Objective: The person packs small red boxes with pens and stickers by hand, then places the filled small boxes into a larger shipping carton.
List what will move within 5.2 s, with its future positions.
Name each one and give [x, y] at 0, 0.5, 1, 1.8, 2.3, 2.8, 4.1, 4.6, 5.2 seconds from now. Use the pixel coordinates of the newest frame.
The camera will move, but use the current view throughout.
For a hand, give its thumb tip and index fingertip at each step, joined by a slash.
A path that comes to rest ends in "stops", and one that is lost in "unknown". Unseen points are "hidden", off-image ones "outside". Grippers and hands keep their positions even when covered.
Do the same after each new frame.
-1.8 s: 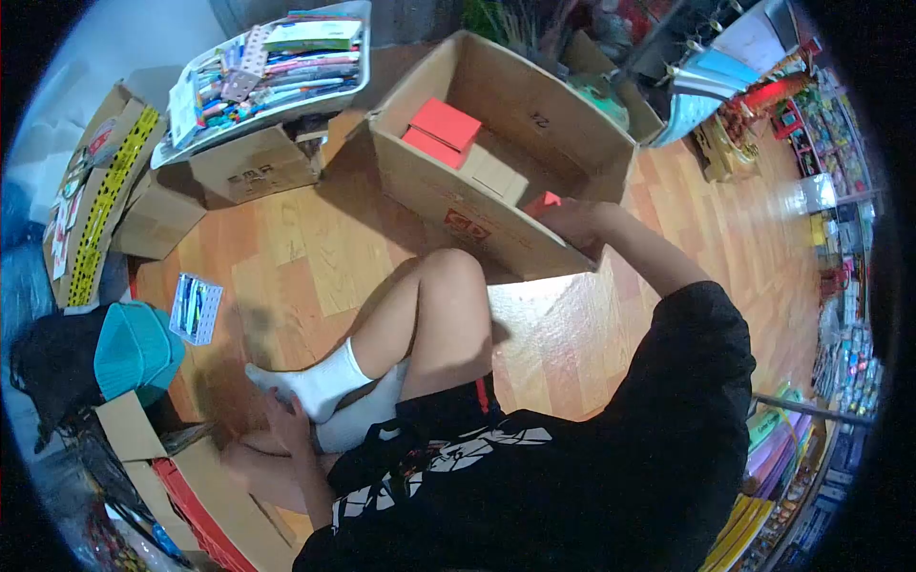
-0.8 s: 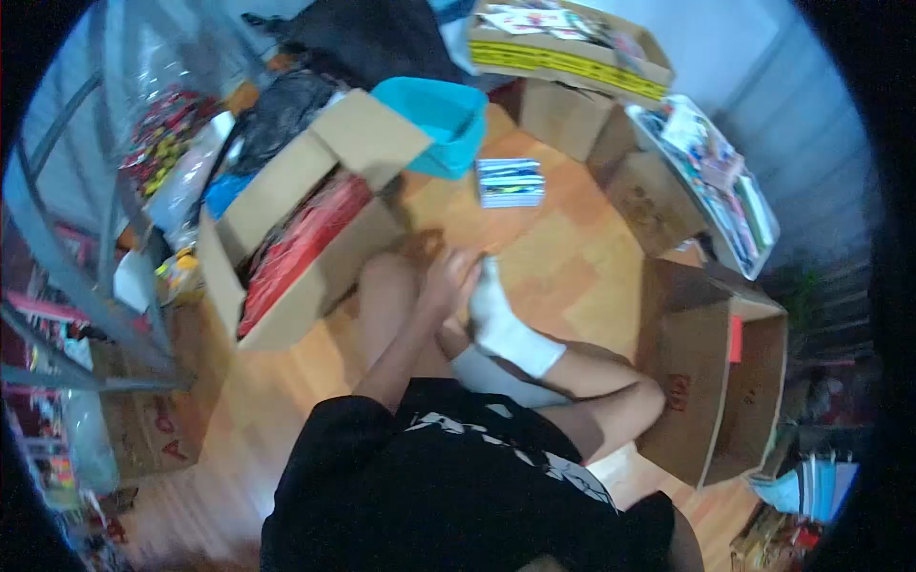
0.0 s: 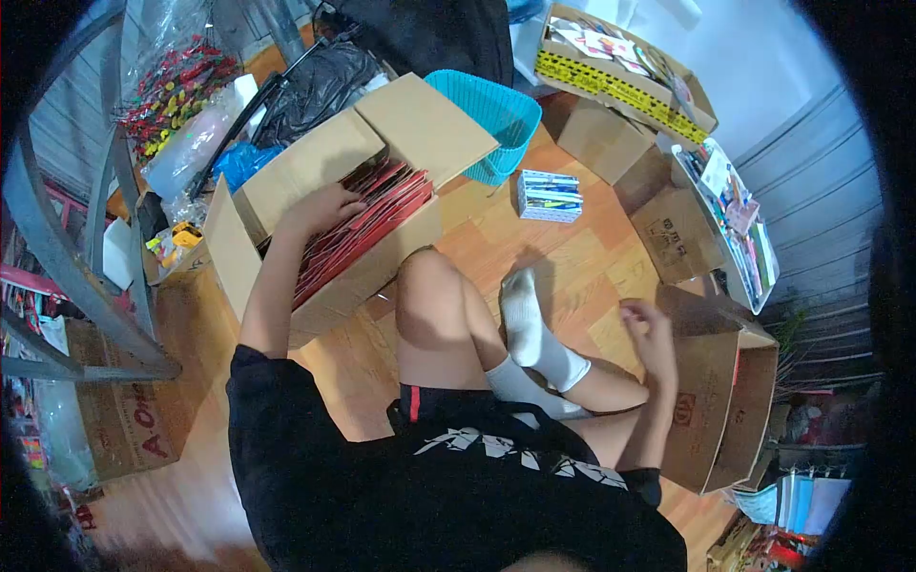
small red cardboard box: hidden [346, 174] [333, 67] [605, 335] [597, 342] [607, 359] [608, 362] [615, 368] [606, 351]
left hand: [361, 205]/[357, 201] [329, 159]/[324, 156] [194, 44]/[196, 34] [597, 324]/[597, 297] [585, 331]/[587, 302] [576, 362]/[589, 317] [623, 319]/[624, 299] [620, 323]/[618, 265] [605, 341]/[581, 270]
right hand: [629, 318]/[628, 310] [633, 376]/[634, 373] [617, 346]/[612, 340] [628, 339]/[641, 314] [617, 358]/[636, 330] [624, 368]/[642, 336] [635, 379]/[632, 374] [646, 378]/[643, 366] [630, 390]/[634, 370]

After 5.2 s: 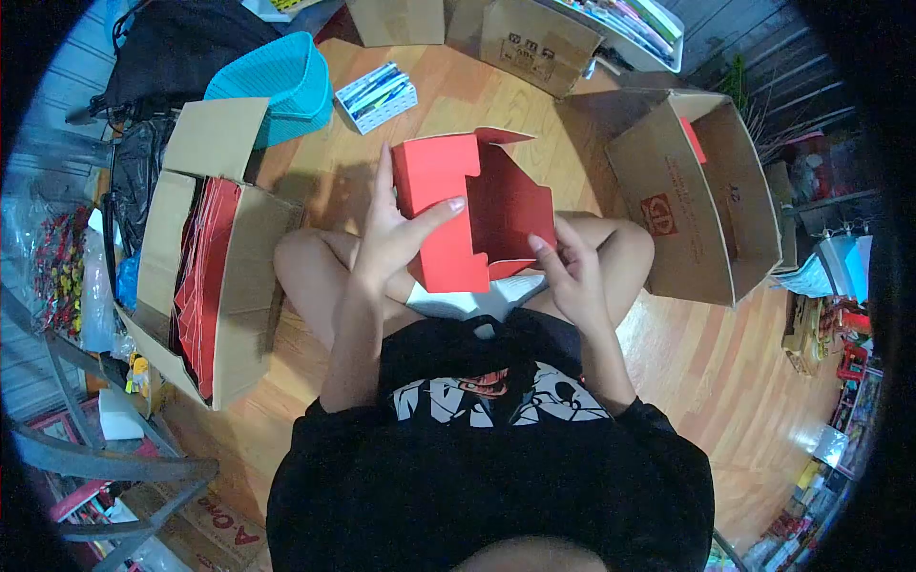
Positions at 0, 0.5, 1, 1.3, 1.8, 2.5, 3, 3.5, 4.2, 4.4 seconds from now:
small red cardboard box: [472, 212] [468, 224] [473, 223] [482, 215] [496, 227] [489, 213] [494, 206] stops
left hand: [456, 203]/[390, 147] [448, 200]/[405, 152] [465, 211]/[434, 165] [456, 200]/[405, 140] [475, 215]/[478, 183] [485, 222]/[467, 184] [490, 217]/[460, 163] [487, 222]/[470, 172] stops
right hand: [537, 239]/[529, 212] [492, 301]/[526, 191] [536, 243]/[554, 177] [537, 223]/[539, 172] [551, 224]/[552, 175] [512, 226]/[510, 170] [506, 219]/[505, 173] [507, 214]/[511, 174] [510, 209]/[509, 159] [505, 210]/[500, 166]

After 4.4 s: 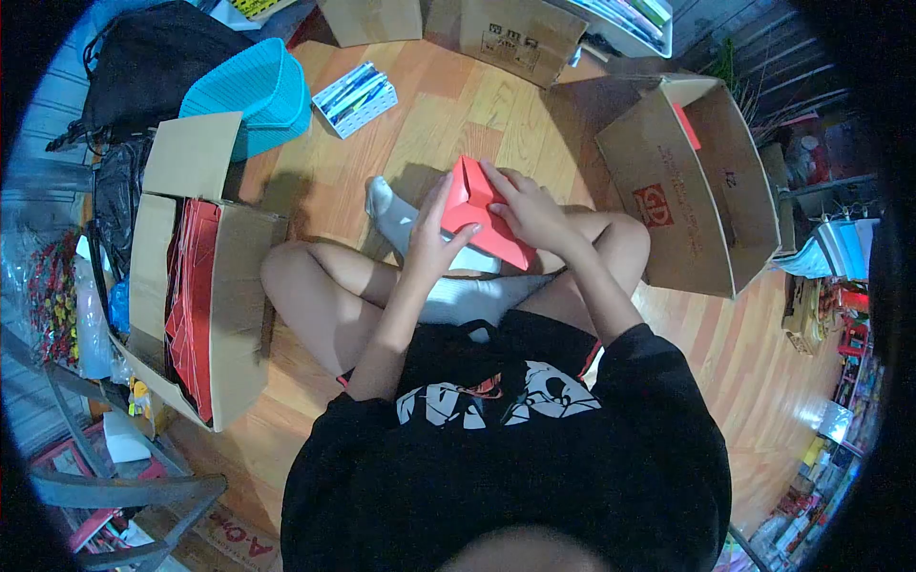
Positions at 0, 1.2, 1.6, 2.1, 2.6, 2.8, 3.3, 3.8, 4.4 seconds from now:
small red cardboard box: [485, 214] [478, 181] [523, 188] [481, 158] [465, 156] [464, 158] [455, 173] stops
left hand: [477, 229]/[450, 176] [494, 222]/[426, 169] [487, 271]/[448, 210] [460, 213]/[421, 158] [417, 160]/[414, 163] [410, 163]/[396, 155] [409, 188]/[393, 185] [419, 182]/[408, 187] [432, 168]/[414, 184]
right hand: [493, 212]/[486, 166] [521, 219]/[526, 188] [567, 225]/[549, 198] [522, 176]/[530, 147] [520, 170]/[523, 156] [523, 172]/[534, 158] [494, 195]/[509, 196] [496, 188]/[502, 193] [498, 184]/[509, 194]

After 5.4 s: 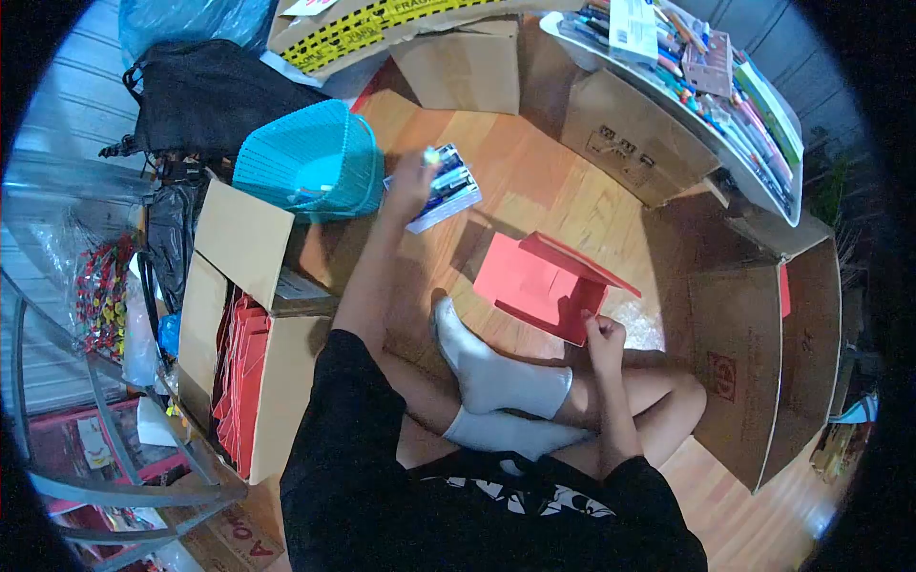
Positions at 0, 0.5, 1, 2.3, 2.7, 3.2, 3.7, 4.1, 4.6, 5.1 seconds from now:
bunch of pens: [431, 157] [403, 185] [502, 294] [488, 352] [478, 349] [492, 348] [498, 320] [531, 315] [551, 340] [546, 336]
white packet with blue logo: [633, 29] [633, 29] hidden [592, 108] [529, 291] [531, 263] [546, 288] stops
left hand: [438, 174]/[431, 161] [383, 154]/[385, 152] [451, 263]/[461, 258] [472, 318]/[485, 322] [484, 315]/[490, 304] [509, 319]/[506, 293] [485, 283]/[488, 285] [523, 286]/[512, 276] [541, 303]/[532, 278] [544, 331]/[533, 309]
right hand: [586, 316]/[590, 338] [586, 311]/[587, 335] [575, 315]/[576, 343] [636, 182]/[643, 94] [552, 329]/[549, 283] [553, 287]/[547, 267] [567, 317]/[569, 303] [588, 356]/[598, 337] [591, 345]/[610, 320] [591, 342]/[607, 317]

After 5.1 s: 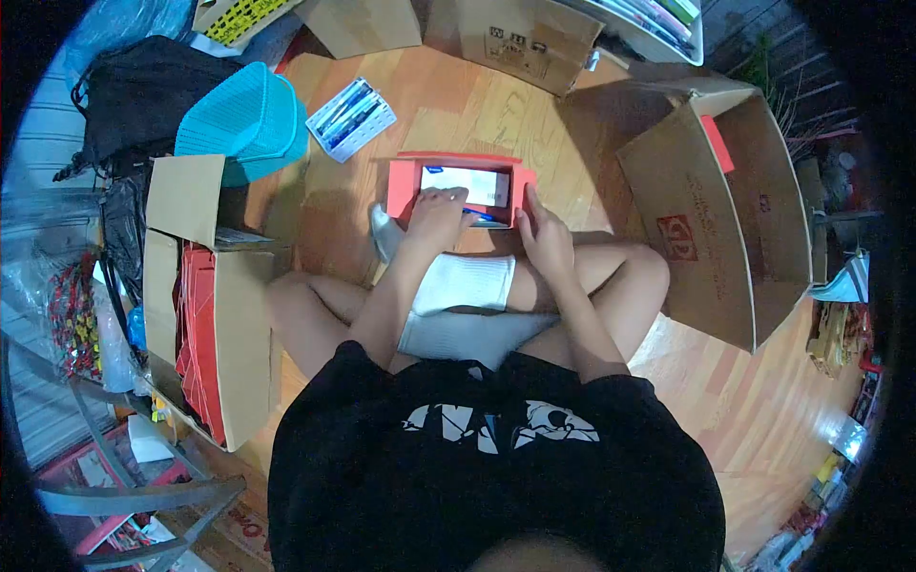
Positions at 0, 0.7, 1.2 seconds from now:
left hand: [473, 216]/[458, 199] [395, 198]/[386, 190] [451, 225]/[430, 207]
right hand: [521, 214]/[532, 188] [524, 214]/[538, 186] [511, 209]/[512, 194]

